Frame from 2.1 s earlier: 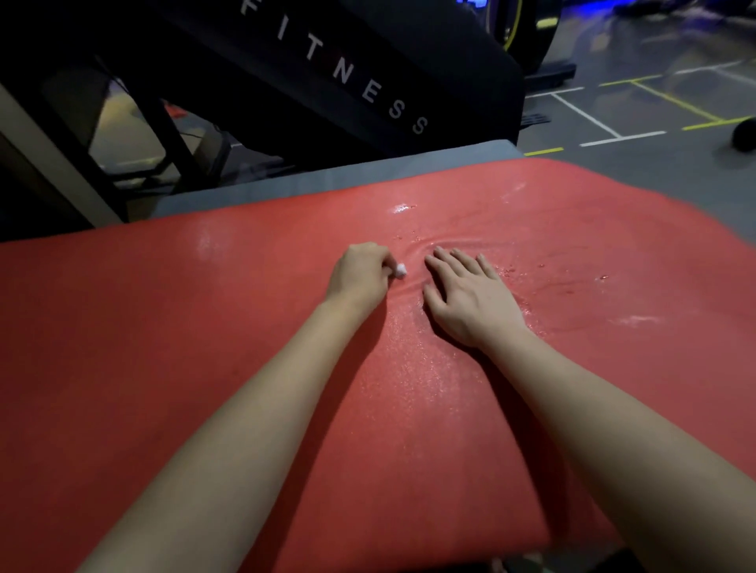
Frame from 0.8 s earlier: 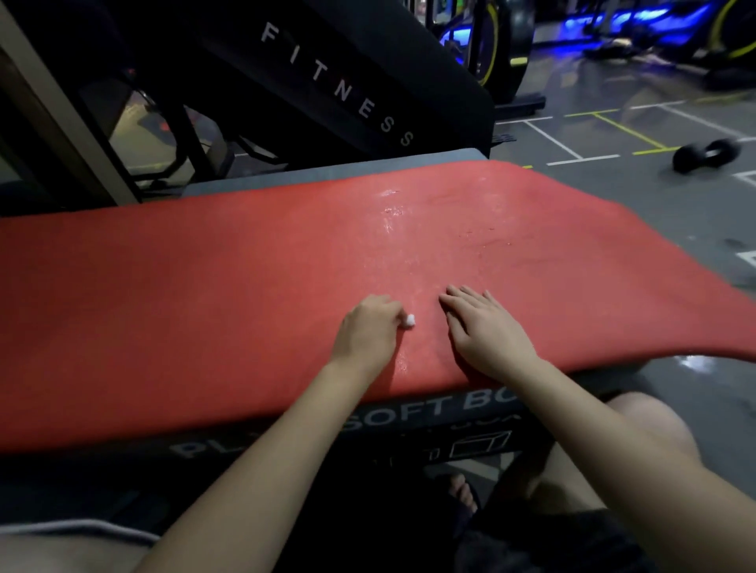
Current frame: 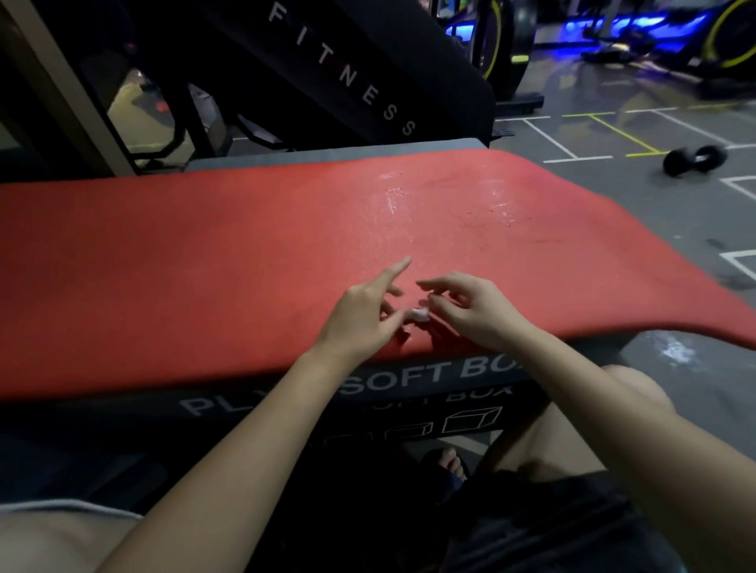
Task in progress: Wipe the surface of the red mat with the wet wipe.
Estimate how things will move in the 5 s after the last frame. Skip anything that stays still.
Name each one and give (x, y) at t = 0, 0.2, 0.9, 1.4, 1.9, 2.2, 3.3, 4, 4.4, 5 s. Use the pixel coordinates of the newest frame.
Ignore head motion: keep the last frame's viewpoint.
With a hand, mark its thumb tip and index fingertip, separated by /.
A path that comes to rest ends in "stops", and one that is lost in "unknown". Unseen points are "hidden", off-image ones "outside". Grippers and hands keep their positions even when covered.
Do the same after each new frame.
small white wet wipe: (419, 314) (396, 316) (412, 312) (401, 266) (398, 240) (385, 228) (370, 167) (379, 159) (390, 180) (402, 217)
left hand: (412, 309)/(409, 254) (357, 264)/(358, 234) (336, 261)/(326, 247) (343, 267)/(334, 246) (341, 217)/(328, 205) (343, 218)/(329, 198) (342, 214)/(330, 198) (342, 213)/(330, 198) (342, 214)/(329, 200) (339, 216)/(327, 203)
right hand: (428, 298)/(418, 284) (404, 312)/(404, 307) (420, 313)/(418, 304) (407, 265)/(404, 260) (399, 234)/(400, 232) (388, 222)/(386, 224) (370, 170)/(375, 167) (377, 160)/(384, 157) (392, 181)/(395, 177) (399, 217)/(405, 214)

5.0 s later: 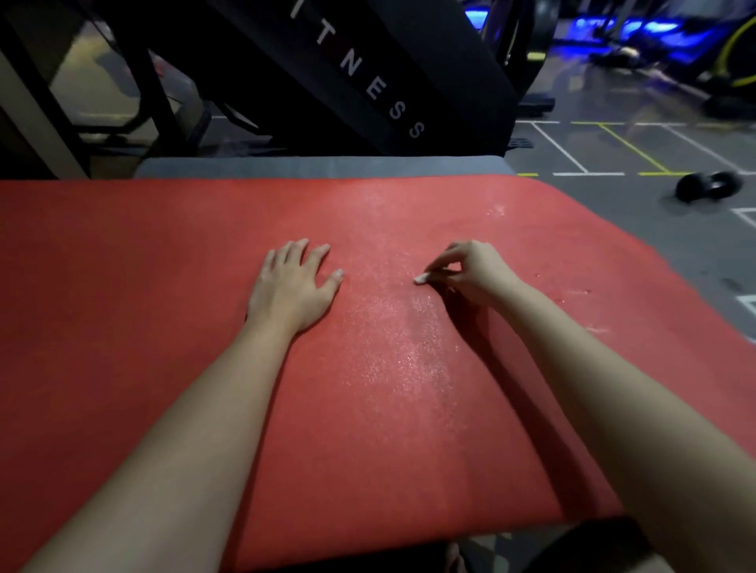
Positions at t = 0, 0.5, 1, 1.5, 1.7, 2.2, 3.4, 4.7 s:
small white wet wipe: (422, 278) (448, 368) (471, 472) (478, 485) (478, 480) (306, 476) (249, 438) (274, 251)
red exercise mat: (278, 337) (278, 337) (278, 337) (279, 320) (283, 323) (310, 309) (271, 321) (271, 321)
left hand: (337, 270)/(321, 245) (329, 301)/(316, 272) (353, 467)/(335, 407) (319, 533)/(346, 452) (283, 503)/(379, 468) (37, 514)/(187, 462) (195, 293)/(188, 280) (225, 287)/(224, 259)
right hand: (419, 280)/(425, 273) (443, 370)/(453, 361) (476, 484)/(481, 464) (496, 541)/(484, 470) (505, 527)/(487, 460) (334, 521)/(318, 454) (245, 449)/(272, 428) (270, 253)/(287, 252)

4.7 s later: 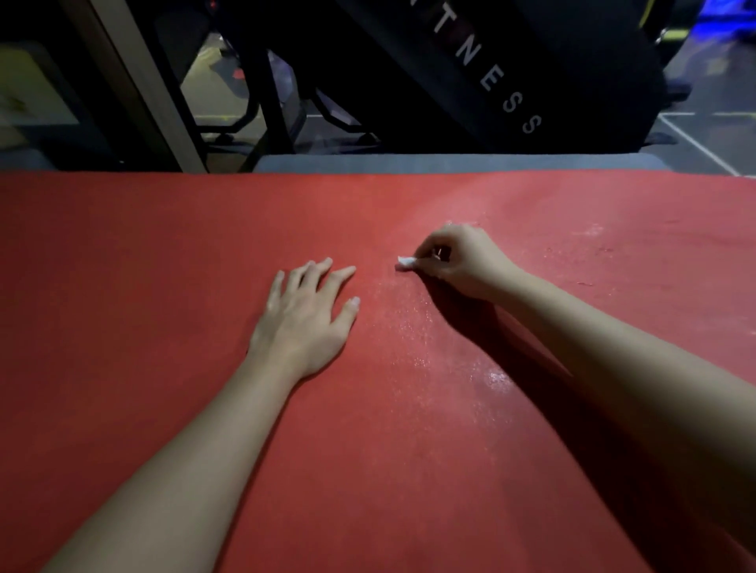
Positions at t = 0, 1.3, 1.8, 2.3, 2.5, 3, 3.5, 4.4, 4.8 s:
small white wet wipe: (406, 261) (416, 203) (429, 189) (436, 231) (434, 221) (438, 273) (433, 354) (412, 528) (497, 545)
left hand: (354, 298)/(349, 266) (360, 292)/(355, 254) (360, 291)/(354, 253) (360, 291)/(353, 254) (360, 293)/(353, 255) (358, 296)/(354, 257) (348, 320)/(344, 279) (361, 381)/(360, 341) (360, 381)/(360, 342)
right hand: (404, 264)/(418, 263) (414, 207)/(431, 210) (430, 192)/(441, 191) (445, 234)/(445, 232) (436, 222)/(442, 220) (448, 279)/(447, 273) (448, 360)/(445, 351) (428, 540)/(429, 524) (527, 554)/(513, 537)

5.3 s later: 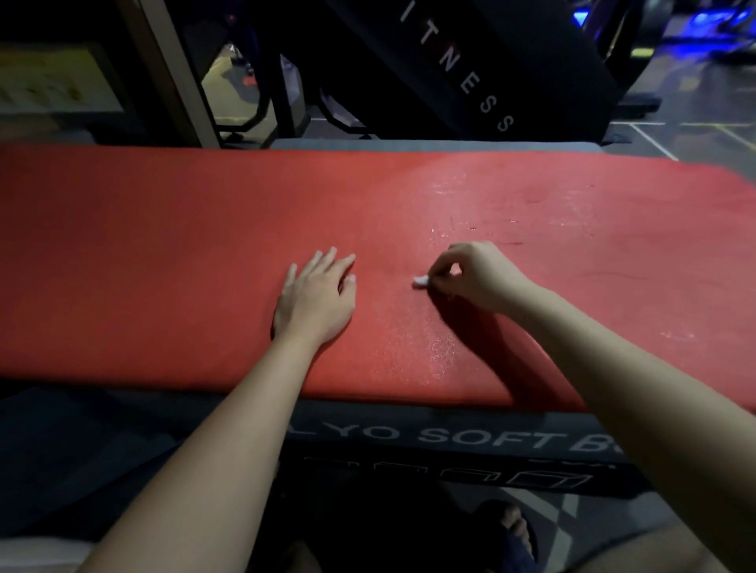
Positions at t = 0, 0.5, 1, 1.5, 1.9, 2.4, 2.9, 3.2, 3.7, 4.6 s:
small white wet wipe: (422, 280) (422, 246) (423, 221) (417, 201) (410, 197) (413, 169) (420, 147) (431, 160) (432, 178) (445, 247)
left hand: (349, 274)/(350, 251) (363, 240)/(351, 237) (375, 216)/(372, 188) (376, 213)/(376, 192) (378, 211)/(375, 192) (378, 213)/(376, 191) (378, 209)/(377, 187) (377, 210)/(377, 189) (376, 214)/(375, 193) (383, 250)/(378, 220)
right hand: (436, 284)/(430, 281) (432, 249)/(432, 247) (434, 221)/(432, 221) (418, 203)/(426, 205) (411, 197)/(419, 197) (421, 173)/(421, 171) (418, 147)/(425, 150) (433, 161)/(437, 162) (443, 181)/(438, 177) (462, 247)/(451, 245)

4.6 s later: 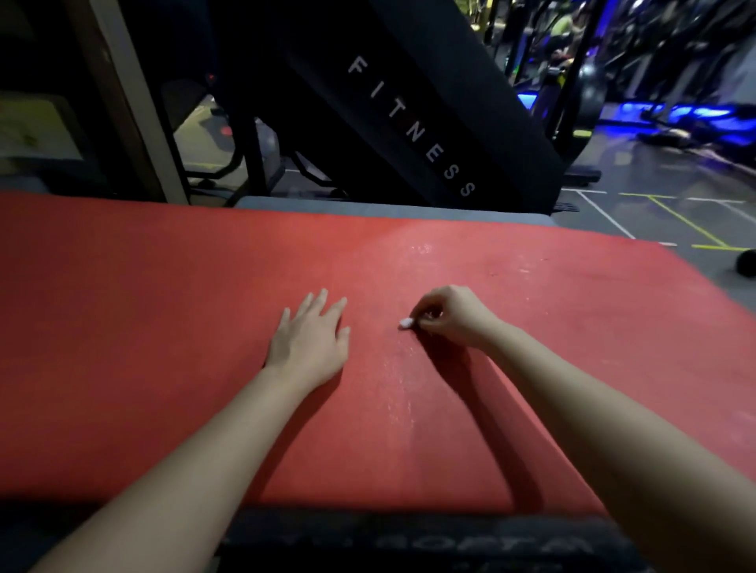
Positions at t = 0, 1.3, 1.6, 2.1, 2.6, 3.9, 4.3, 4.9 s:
small white wet wipe: (408, 323) (428, 461) (445, 458) (438, 379) (431, 356) (424, 266) (423, 237) (422, 224)
left hand: (343, 325)/(340, 292) (344, 354)/(338, 323) (344, 352)/(338, 323) (345, 353)/(339, 323) (347, 348)/(340, 330) (392, 270)/(387, 250) stops
right hand: (424, 323)/(413, 321) (449, 465)/(433, 457) (465, 453)/(450, 447) (452, 384)/(446, 377) (446, 358)/(438, 352) (432, 265)/(430, 264) (431, 237)/(429, 237) (432, 224)/(428, 226)

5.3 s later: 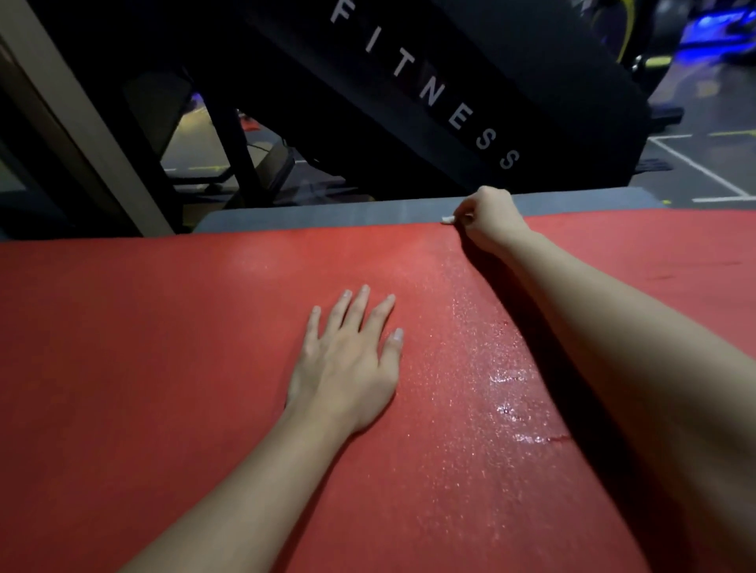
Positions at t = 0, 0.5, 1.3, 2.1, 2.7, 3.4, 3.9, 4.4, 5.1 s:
small white wet wipe: (449, 219) (463, 248) (490, 341) (535, 537) outside outside outside outside outside
left hand: (397, 327)/(390, 287) (396, 328)/(388, 287) (392, 328)/(385, 292) (403, 534)/(370, 448) (406, 547)/(376, 463) outside/(374, 511) outside/(376, 513) outside/(381, 514) (430, 372)/(386, 319)
right hand: (460, 219)/(464, 222) (464, 251)/(474, 248) (510, 343)/(503, 342) (568, 555)/(558, 550) outside outside outside outside outside

